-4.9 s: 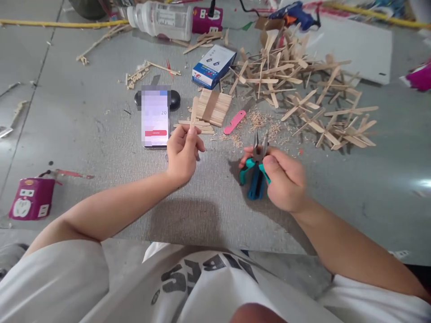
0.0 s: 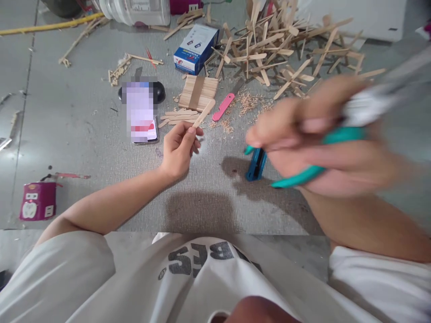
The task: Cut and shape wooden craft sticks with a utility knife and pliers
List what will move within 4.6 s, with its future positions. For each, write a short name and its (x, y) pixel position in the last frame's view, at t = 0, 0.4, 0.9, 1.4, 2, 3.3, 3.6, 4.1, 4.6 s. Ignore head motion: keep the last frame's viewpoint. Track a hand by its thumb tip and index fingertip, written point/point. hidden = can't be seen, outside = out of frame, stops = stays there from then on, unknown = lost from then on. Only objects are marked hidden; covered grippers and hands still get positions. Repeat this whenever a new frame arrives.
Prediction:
slotted wooden craft stick: (203, 116) (184, 115) (199, 131) (201, 138) (202, 139) (214, 140) (218, 137) (220, 142) (211, 133)
teal-handled needle-nose pliers: (350, 130) (231, 143) (228, 138) (229, 138) (229, 139) (231, 137) (233, 139) (235, 144) (236, 141)
left hand: (198, 124)/(198, 135) (202, 125)/(196, 130) (211, 135)/(206, 147) (214, 144)/(207, 156) (217, 144)/(206, 157) (199, 129)/(191, 143) (203, 130)/(192, 146) (206, 141)/(195, 155) (202, 132)/(194, 148)
right hand: (293, 118)/(295, 133) (216, 155)/(224, 143) (226, 143)/(224, 137) (227, 145)/(223, 136) (230, 145)/(228, 138) (218, 143)/(221, 138) (216, 142)/(220, 133) (225, 143)/(229, 145) (226, 143)/(229, 141)

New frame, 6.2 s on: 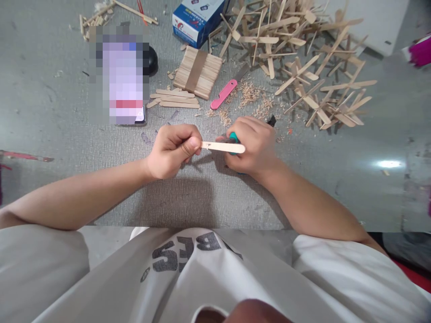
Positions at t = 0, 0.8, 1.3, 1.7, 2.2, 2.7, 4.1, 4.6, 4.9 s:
slotted wooden craft stick: (222, 147) (226, 155) (224, 150) (217, 148) (201, 137) (200, 139) (203, 146) (202, 142) (202, 142)
teal-handled needle-nose pliers: (232, 139) (230, 139) (230, 137) (229, 138) (225, 139) (223, 141) (224, 147) stops
left hand: (209, 142)/(196, 157) (213, 145)/(200, 153) (211, 135)/(195, 144) (210, 127)/(191, 132) (200, 115)/(190, 117) (198, 118)/(189, 117) (205, 120)/(181, 125) (201, 115)/(182, 121) (209, 120)/(194, 130)
right hand: (218, 139)/(230, 144) (213, 142)/(224, 140) (212, 142)/(221, 139) (212, 143)/(214, 138) (216, 144)/(213, 139) (216, 146)/(218, 144) (216, 153)/(221, 151) stops

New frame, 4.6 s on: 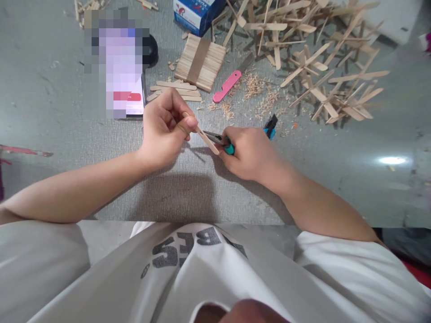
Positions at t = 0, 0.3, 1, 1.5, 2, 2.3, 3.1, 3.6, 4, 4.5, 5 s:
slotted wooden craft stick: (204, 136) (204, 136) (222, 103) (206, 123) (201, 129) (198, 129) (200, 133) (201, 130) (199, 131) (202, 120) (221, 89)
teal-handled needle-nose pliers: (226, 144) (227, 141) (248, 118) (233, 121) (226, 127) (226, 125) (226, 129) (225, 131) (226, 136) (230, 134) (238, 120)
left hand: (203, 107)/(184, 114) (211, 113)/(196, 124) (206, 95)/(190, 115) (195, 80)/(183, 113) (202, 88)/(184, 111) (203, 87)/(185, 117) (205, 90)/(185, 116) (192, 100)/(180, 120) (191, 98)/(178, 118) (203, 93)/(188, 120) (210, 105)/(192, 120)
right hand: (214, 148)/(223, 149) (215, 146)/(225, 148) (218, 135)/(230, 105) (223, 125)/(221, 108) (219, 131)/(214, 108) (223, 132)/(218, 104) (220, 137)/(210, 108) (217, 138)/(210, 112) (218, 140)/(212, 125) (219, 138)/(217, 136) (226, 124)/(223, 114)

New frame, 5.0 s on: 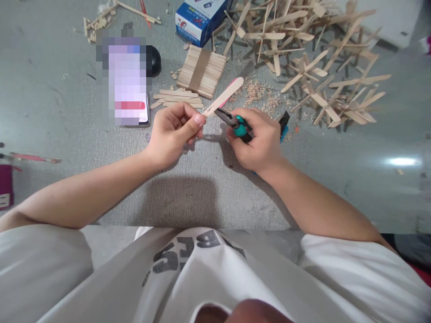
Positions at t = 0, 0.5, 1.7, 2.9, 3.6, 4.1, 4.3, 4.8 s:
slotted wooden craft stick: (222, 99) (213, 131) (216, 154) (227, 141) (180, 95) (187, 92) (189, 93) (155, 83)
teal-handled needle-nose pliers: (239, 127) (231, 132) (230, 143) (238, 136) (233, 131) (249, 124) (259, 126) (217, 158)
left hand: (212, 115)/(194, 127) (203, 107)/(194, 120) (208, 133)/(192, 143) (224, 134)/(200, 143) (205, 98)/(179, 133) (198, 66)/(183, 135) (197, 86)/(182, 138) (165, 92)/(172, 132)
right hand: (227, 131)/(225, 120) (222, 138)/(216, 118) (224, 152)/(219, 143) (226, 140)/(232, 141) (225, 130)/(229, 130) (224, 124)/(237, 126) (236, 130)/(236, 133) (206, 149)/(214, 151)

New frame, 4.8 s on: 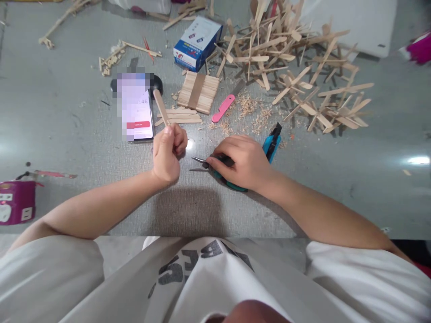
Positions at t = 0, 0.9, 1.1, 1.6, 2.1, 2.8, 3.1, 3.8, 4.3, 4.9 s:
slotted wooden craft stick: (162, 110) (187, 118) (185, 114) (196, 121) (200, 119) (214, 135) (223, 148) (228, 155) (255, 115) (225, 146)
plain wooden craft stick: hidden hidden (203, 127) (213, 135) (215, 136) (209, 139) (211, 151) (215, 158) hidden hidden
left hand: (170, 117)/(177, 148) (186, 128)/(199, 150) (188, 127)/(199, 140) (198, 132)/(204, 136) (200, 135)/(198, 150) (209, 143)/(204, 158) (213, 152)/(215, 150) (220, 158)/(199, 176) (200, 134)/(185, 152) (207, 151)/(212, 141)
right hand: (208, 160)/(216, 162) (193, 119)/(196, 123) (208, 118)/(213, 121) (223, 141)/(225, 147) (222, 142)/(219, 148) (216, 146)/(211, 151) (220, 150)/(208, 148) (218, 158)/(210, 161) (252, 125)/(238, 132) (220, 156)/(220, 159)

